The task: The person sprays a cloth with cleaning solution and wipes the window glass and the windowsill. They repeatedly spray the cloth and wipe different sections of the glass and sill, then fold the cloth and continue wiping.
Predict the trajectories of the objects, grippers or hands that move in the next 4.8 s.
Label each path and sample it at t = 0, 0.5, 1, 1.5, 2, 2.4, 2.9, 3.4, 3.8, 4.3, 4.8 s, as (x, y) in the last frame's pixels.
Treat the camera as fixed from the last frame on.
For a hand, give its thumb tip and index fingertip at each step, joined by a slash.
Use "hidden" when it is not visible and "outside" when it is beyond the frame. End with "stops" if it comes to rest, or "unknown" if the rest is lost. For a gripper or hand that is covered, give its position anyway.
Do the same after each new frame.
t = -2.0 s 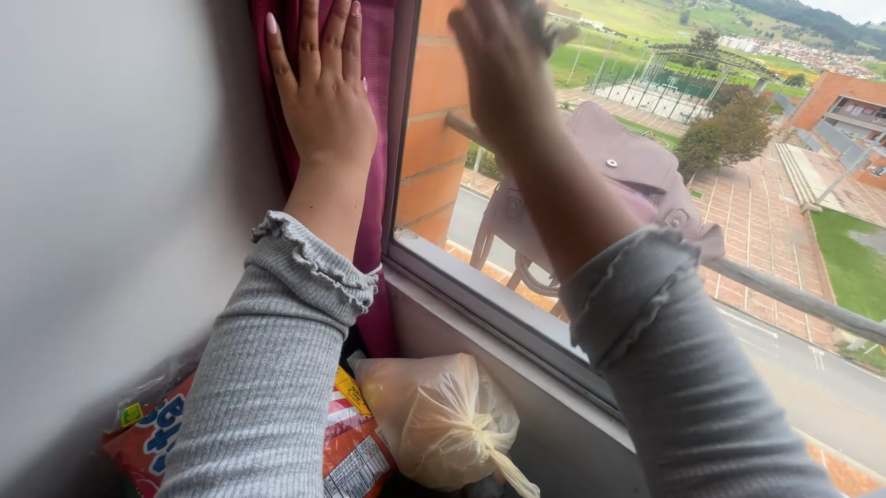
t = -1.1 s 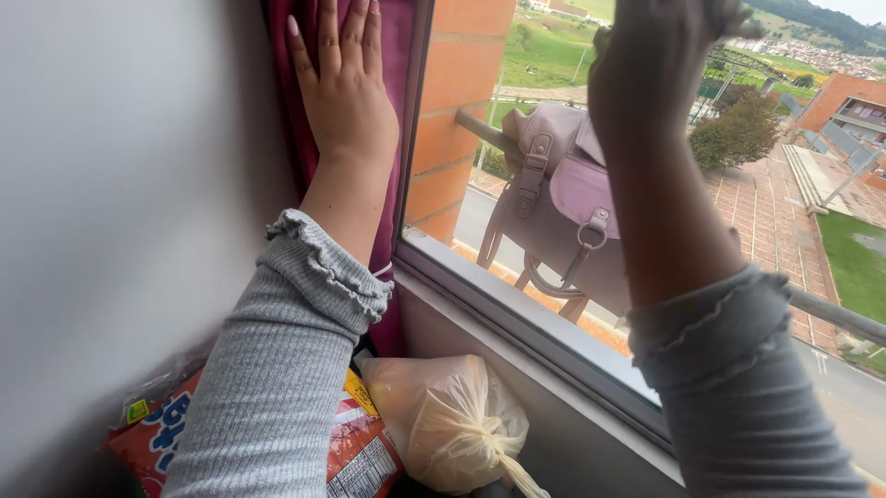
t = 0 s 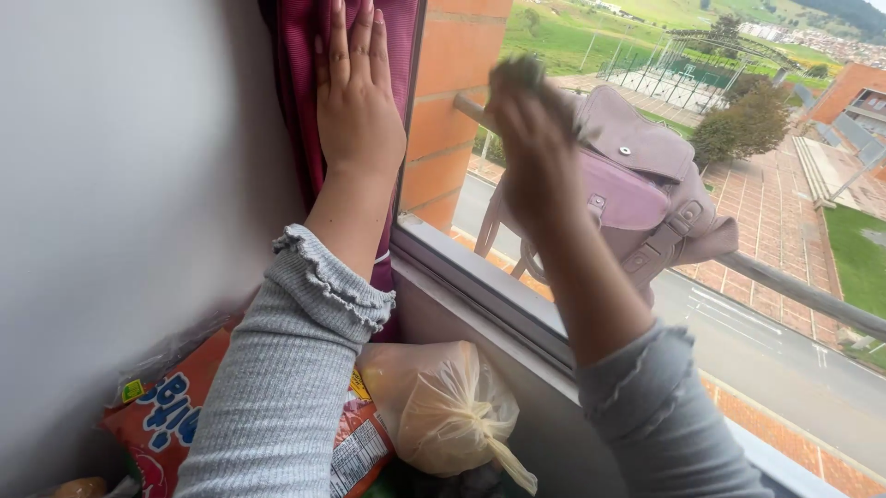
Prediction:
crumpled newspaper wad: (532, 86) (680, 31) (500, 224) (455, 173) (852, 112) (754, 262) (768, 262) (723, 274) outside (754, 380) (722, 351)
magenta curtain: (353, 131) (358, 134) (367, 166) (357, 157) (363, 134) (435, 128) (560, 197) stops
left hand: (363, 85)/(376, 15) (353, 92)/(378, 24) (369, 91)/(375, 36) (367, 97)/(372, 43) (420, 101)/(411, 46) (497, 121)/(544, 67) (592, 220)/(608, 164) (623, 303)/(639, 246) (616, 307)/(623, 250) (607, 310)/(609, 248) (609, 318)/(615, 259)
right hand: (536, 156)/(487, 96) (627, 99)/(620, 49) (515, 260)/(484, 255) (443, 206)/(430, 202) (841, 98)/(827, 59) (731, 297)/(707, 278) (747, 292)/(718, 279) (704, 310)/(681, 292) outside (732, 407)/(715, 390) (714, 383)/(678, 364)

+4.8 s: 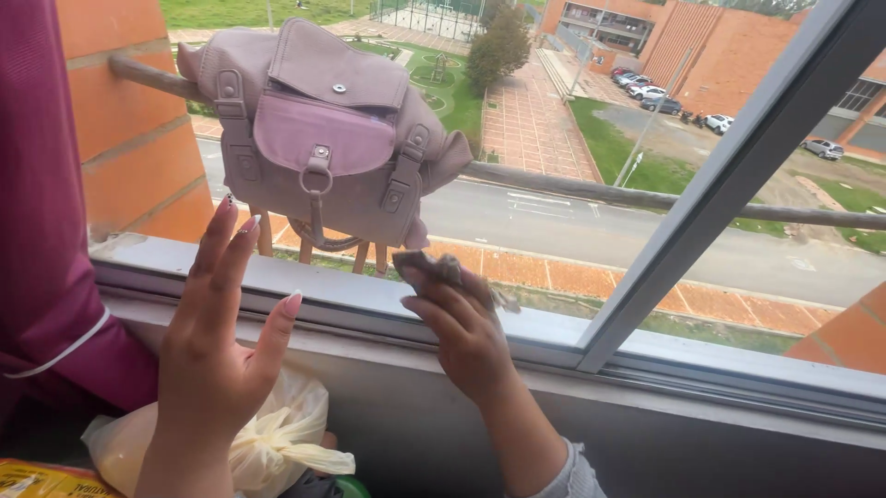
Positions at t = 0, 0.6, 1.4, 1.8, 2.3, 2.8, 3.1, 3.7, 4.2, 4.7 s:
crumpled newspaper wad: (440, 271) outside outside (590, 93) (222, 54) (584, 169) (588, 46) (529, 362) outside hidden
left hand: (290, 297)/(248, 232) (285, 303)/(243, 234) (240, 203)/(149, 83) (174, 164)/(73, 47) (226, 200)/(136, 97) (267, 233)/(202, 139) (341, 231)/(295, 141) (410, 295)/(387, 207) outside/(435, 487) outside
right hand: (443, 305)/(409, 301) (732, 30)/outside outside (566, 150)/(541, 107) (256, 149)/(188, 110) (568, 216)/(541, 196) (546, 113)/(532, 91) (514, 350)/(509, 285) (531, 435)/(460, 381) outside

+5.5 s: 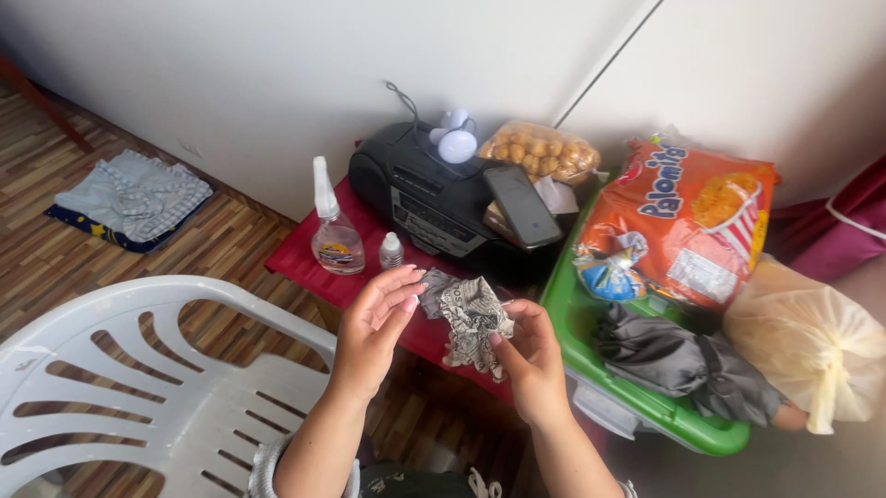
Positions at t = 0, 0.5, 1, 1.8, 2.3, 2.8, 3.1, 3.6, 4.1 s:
crumpled newspaper wad: (475, 324) (438, 260) (415, 260) (413, 301) stops
light gray cleaning cloth: (436, 290) (436, 290) (436, 290) (468, 275) (467, 251) (483, 234) (437, 232) (367, 253) (348, 252)
left hand: (413, 300)/(414, 269) (374, 249)/(374, 221) (371, 251)/(373, 229) (375, 262)/(375, 244) (382, 272)/(386, 260) (421, 252)/(413, 220) (413, 246)/(412, 230) (357, 254)/(356, 233) (301, 264)/(292, 238)
right hand: (493, 337)/(506, 312) (455, 289)/(473, 272) (424, 291)/(438, 286) (448, 294)/(447, 276) (480, 261)/(480, 247) (510, 230)/(515, 226) (462, 242)/(468, 223) (397, 256)/(387, 215) (377, 244)/(415, 215)

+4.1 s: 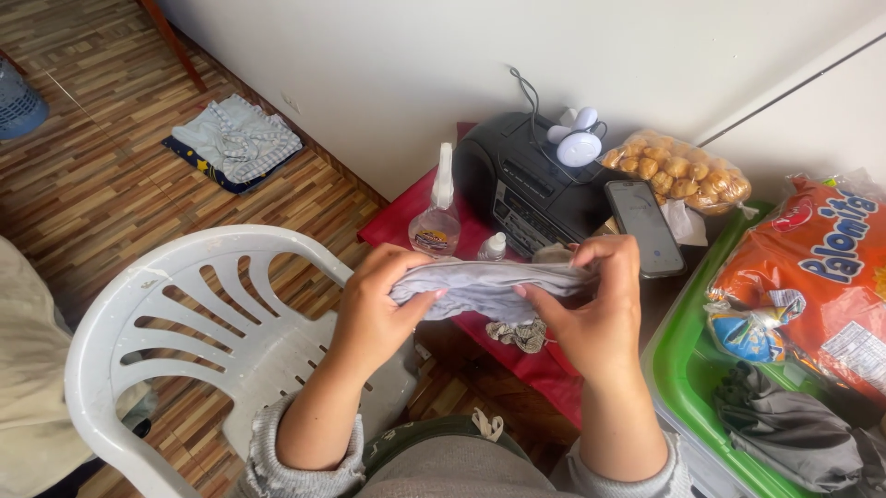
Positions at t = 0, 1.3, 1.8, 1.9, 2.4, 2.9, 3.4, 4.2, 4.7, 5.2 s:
light gray cleaning cloth: (487, 288) (419, 344) (342, 325) (335, 320) (406, 311) (384, 364) (418, 312) (387, 308) (399, 304) (407, 319)
left hand: (434, 291)/(432, 263) (444, 316)/(438, 311) (410, 270)/(425, 281) (409, 270)/(424, 279) (375, 283)/(390, 287) (403, 271)/(426, 275) (428, 299)/(454, 280) (424, 290)/(444, 285) (373, 266)/(391, 275) (469, 333)/(464, 296)
right hand: (521, 286)/(579, 266) (513, 252)/(479, 265) (431, 420)/(421, 383) (437, 404)/(426, 359) (467, 298)/(477, 293) (465, 319)/(455, 305) (527, 251)/(492, 265) (467, 304)/(462, 257) (486, 294)/(484, 257) (440, 310)/(467, 270)

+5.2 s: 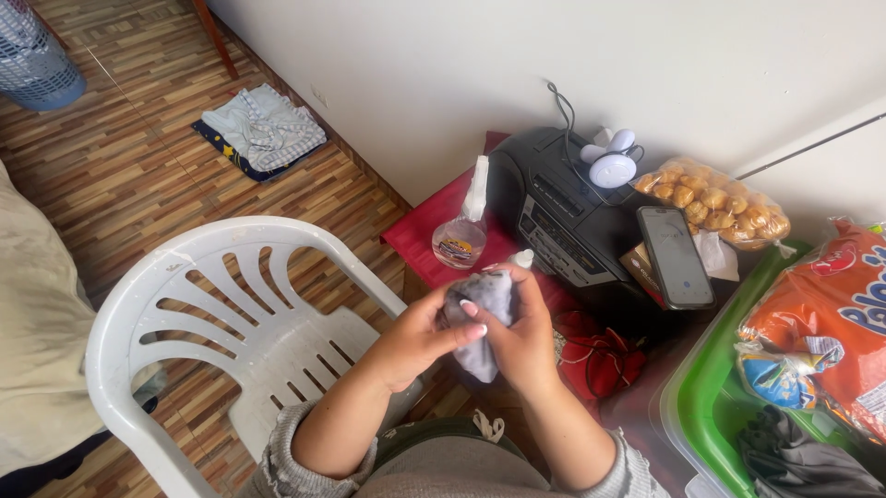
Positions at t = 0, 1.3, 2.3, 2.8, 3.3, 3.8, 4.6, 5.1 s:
light gray cleaning cloth: (479, 318) (389, 241) (389, 237) (399, 238) (396, 229) (411, 212) (536, 274) (663, 379)
clear spray bottle with white trigger: (462, 230) (473, 286) (467, 337) (477, 282) (472, 238) (471, 223) (455, 238) (455, 238)
left hand: (491, 332)/(486, 294) (395, 257)/(373, 230) (368, 238)/(367, 225) (371, 234)/(376, 223) (375, 222)/(377, 213) (390, 203)/(389, 196) (529, 250)/(533, 233) (653, 347)/(655, 348)
right hand: (461, 307)/(490, 269) (463, 283)/(476, 246) (446, 324)/(446, 301) (459, 261)/(477, 224) (457, 212)/(492, 196) (463, 237)/(504, 187) (556, 304)/(546, 293) (667, 444)/(672, 386)

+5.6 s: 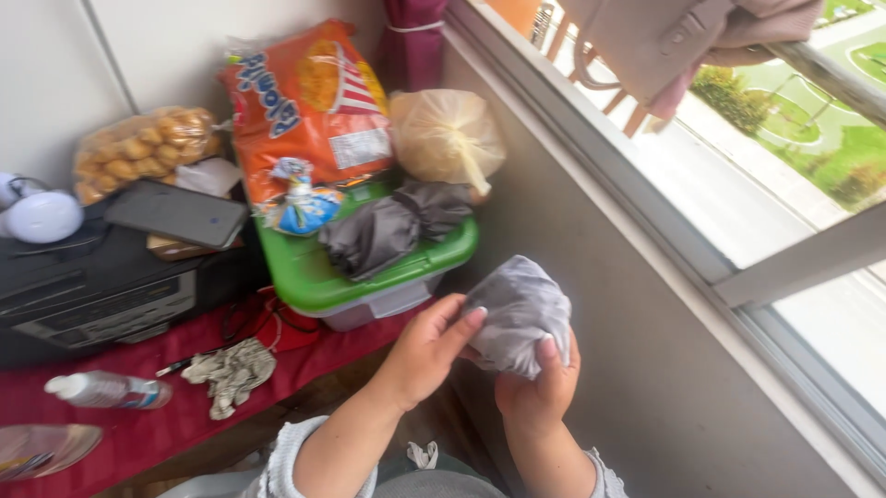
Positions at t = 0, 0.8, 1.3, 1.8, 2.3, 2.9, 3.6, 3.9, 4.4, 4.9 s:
light gray cleaning cloth: (518, 317) (692, 260) (637, 177) (679, 232) (610, 163) (568, 124) (634, 192) (550, 111) (570, 135) (520, 96)
magenta curtain: (413, 39) (413, 39) (413, 39) (413, 39) (413, 39) (413, 39) (413, 39) (413, 39) (413, 39) outside
left hand: (481, 313)/(491, 320) (535, 159)/(538, 145) (501, 91)/(507, 93) (474, 47)/(480, 35) (479, 55)/(481, 41) (475, 60)/(480, 51) (475, 65)/(479, 59) (461, 51)/(461, 32) (444, 25)/(441, 5) outside
right hand: (547, 342)/(532, 315) (693, 287)/(669, 259) (614, 183)/(609, 167) (668, 240)/(659, 234) (596, 163)/(590, 168) (548, 123)/(548, 119) (619, 196)/(614, 188) (529, 109)/(526, 109) (552, 133)/(553, 135) (512, 104)/(505, 94)

